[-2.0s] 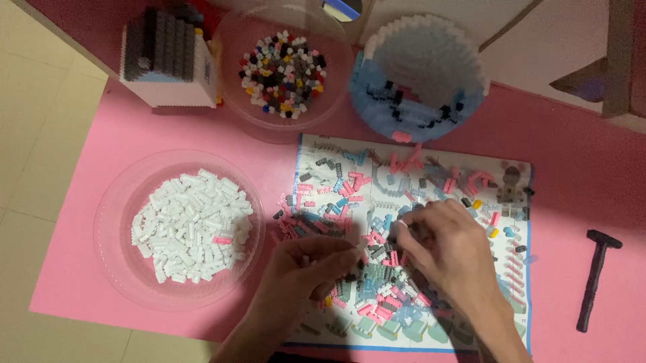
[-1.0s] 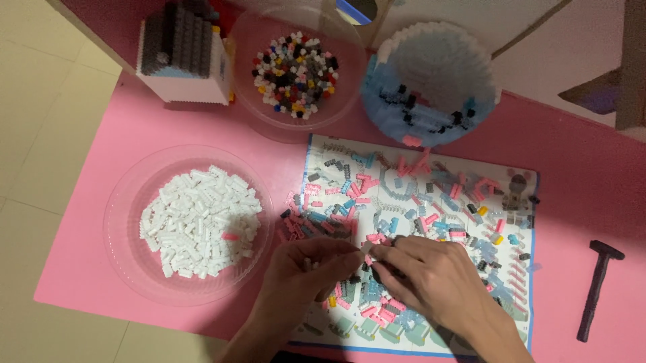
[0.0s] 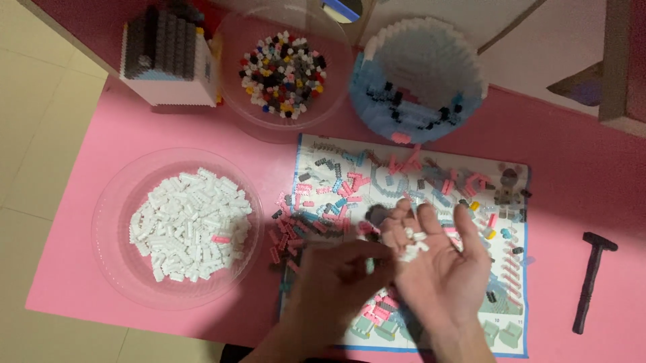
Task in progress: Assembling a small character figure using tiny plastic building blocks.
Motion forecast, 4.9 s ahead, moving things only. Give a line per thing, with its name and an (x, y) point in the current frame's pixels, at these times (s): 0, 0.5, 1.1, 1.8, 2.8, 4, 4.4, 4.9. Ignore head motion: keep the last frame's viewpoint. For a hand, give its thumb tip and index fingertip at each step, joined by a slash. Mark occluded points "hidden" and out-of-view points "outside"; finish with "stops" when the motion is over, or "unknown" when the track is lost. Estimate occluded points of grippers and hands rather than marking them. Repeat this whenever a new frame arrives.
bunch of small white blocks: (413, 245) hidden hidden hidden hidden (438, 272) (456, 278) (478, 286)
left hand: (389, 274)/(393, 261) (360, 311)/(364, 299) (354, 312)/(364, 289) (342, 320)/(361, 286) (346, 317)/(355, 299) (329, 228)/(338, 278) (361, 302)/(376, 298) (347, 312)/(356, 296)
right hand: (461, 208)/(433, 211) (419, 288)/(409, 298) (406, 311)/(401, 294) (392, 304)/(398, 284) (374, 298)/(386, 286) (455, 217)/(458, 266) (403, 309)/(407, 317) (387, 305)/(385, 283)

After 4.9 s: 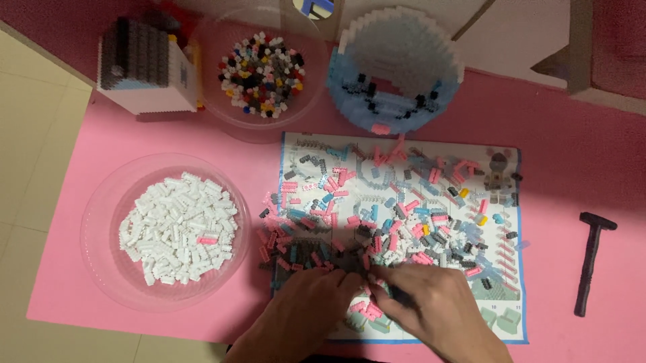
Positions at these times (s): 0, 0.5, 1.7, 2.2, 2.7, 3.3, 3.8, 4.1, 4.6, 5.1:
bunch of small white blocks: (468, 269) (490, 275) hidden hidden hidden hidden (463, 238) (464, 232) (461, 226) (457, 220)
bunch of small white blocks: hidden (304, 261) hidden hidden hidden hidden hidden hidden (286, 252) (299, 262)
left hand: (342, 304)/(350, 287) (310, 249)/(307, 251) (362, 270)/(359, 264) (376, 257)/(365, 255) (380, 257)/(378, 252) (358, 243)/(356, 233) (365, 253)/(360, 243) (357, 242)/(350, 245) (284, 242)/(282, 252) (306, 242)/(312, 236)
right hand: (379, 294)/(377, 272) (512, 232)/(488, 276) (400, 267)/(409, 247) (398, 261)/(404, 245) (428, 248)/(424, 249) (418, 229)/(416, 223) (422, 233)/(421, 227) (495, 215)/(471, 210) (365, 233)/(362, 219) (362, 232)/(356, 220)

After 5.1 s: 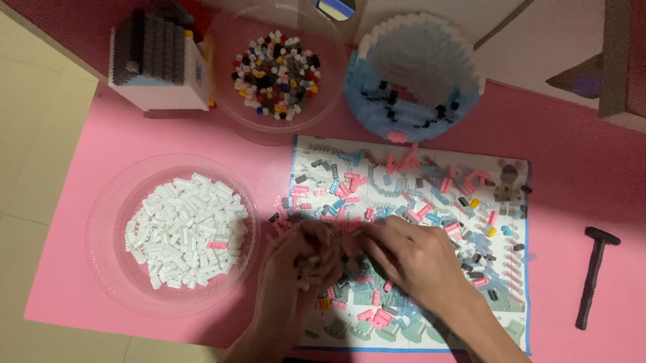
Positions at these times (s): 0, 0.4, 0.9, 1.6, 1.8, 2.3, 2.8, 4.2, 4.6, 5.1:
bunch of small white blocks: (470, 235) (468, 230) hidden hidden hidden hidden hidden hidden (475, 239) (501, 241)
bunch of small white blocks: (308, 271) (304, 272) hidden hidden hidden (342, 256) hidden hidden hidden hidden
left hand: (316, 251)/(323, 245) (317, 237)/(309, 262) (386, 236)/(372, 258) (397, 234)/(383, 237) (377, 234)/(380, 242) (354, 231)/(370, 226) (416, 245)/(387, 247) (421, 218)/(409, 216) (415, 214)/(401, 210) (384, 206)/(379, 227)
right hand: (371, 242)/(366, 229) (466, 230)/(475, 239) (485, 209)/(493, 246) (421, 242)/(432, 230) (419, 244)/(430, 224) (429, 241)/(428, 222) (430, 237)/(428, 223) (432, 229)/(431, 230) (433, 234)/(431, 229) (519, 190)/(498, 233)

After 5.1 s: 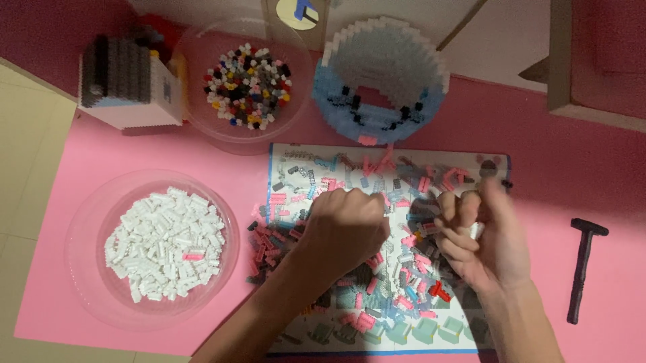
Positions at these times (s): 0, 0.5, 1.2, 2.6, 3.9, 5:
bunch of small white blocks: (475, 232) hidden hidden hidden (456, 256) hidden
left hand: (364, 204)/(360, 226) (351, 182)/(349, 188) (345, 241)/(331, 242) (331, 247)/(332, 250) (335, 191)/(339, 211) (24, 254)/(109, 247)
right hand: (490, 181)/(472, 224) (397, 215)/(399, 202) (396, 234)/(395, 228) (374, 228)/(373, 215) (461, 241)/(455, 242) (176, 174)/(105, 242)

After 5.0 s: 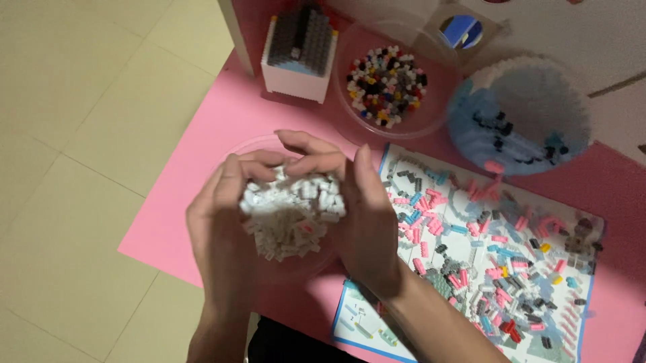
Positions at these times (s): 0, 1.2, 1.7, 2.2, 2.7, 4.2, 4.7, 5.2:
pink building block: (307, 229) (302, 224) (486, 240) (494, 223) (492, 225) (488, 220) (497, 220) (507, 220)
white building block: hidden hidden (498, 244) (503, 225) (503, 227) hidden (491, 223) (625, 233)
left hand: (233, 174)/(275, 190) (265, 253)/(274, 247) (491, 247)/(500, 235) (495, 229)/(498, 225) (496, 229)/(505, 220) (496, 221)/(498, 217) (498, 216)/(502, 212) (513, 234)/(511, 220)
right hand: (364, 145)/(293, 184) (308, 228)/(313, 228) (486, 253)/(493, 249) (504, 225)/(506, 231) (509, 225)/(492, 218) (498, 215)/(486, 226) (497, 213)/(488, 226) outside/(611, 228)

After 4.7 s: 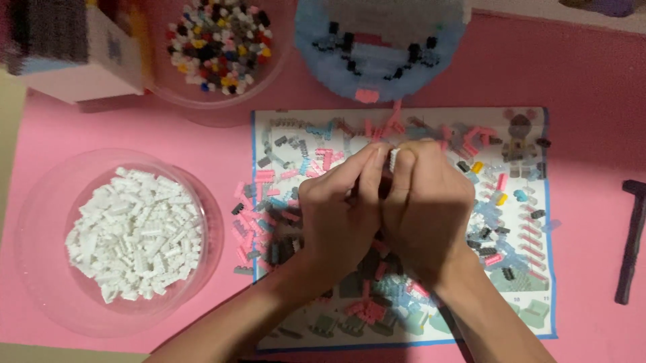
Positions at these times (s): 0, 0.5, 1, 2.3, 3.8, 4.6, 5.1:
white building block: (393, 158) (540, 115) (444, 197) hidden hidden hidden hidden
white building block: hidden hidden hidden hidden (381, 163) (381, 165) (490, 156)
left hand: (380, 151)/(389, 142) (398, 169)/(393, 151) (375, 276)/(358, 239) (400, 257)/(400, 236) (366, 148)/(367, 185) (368, 148)/(367, 186) (341, 139)/(354, 173)
right hand: (391, 145)/(394, 162) (572, 108)/(522, 115) (459, 194)/(441, 198) (446, 223)/(450, 202) (390, 164)/(385, 166) (384, 169)/(377, 175) (510, 139)/(480, 148)

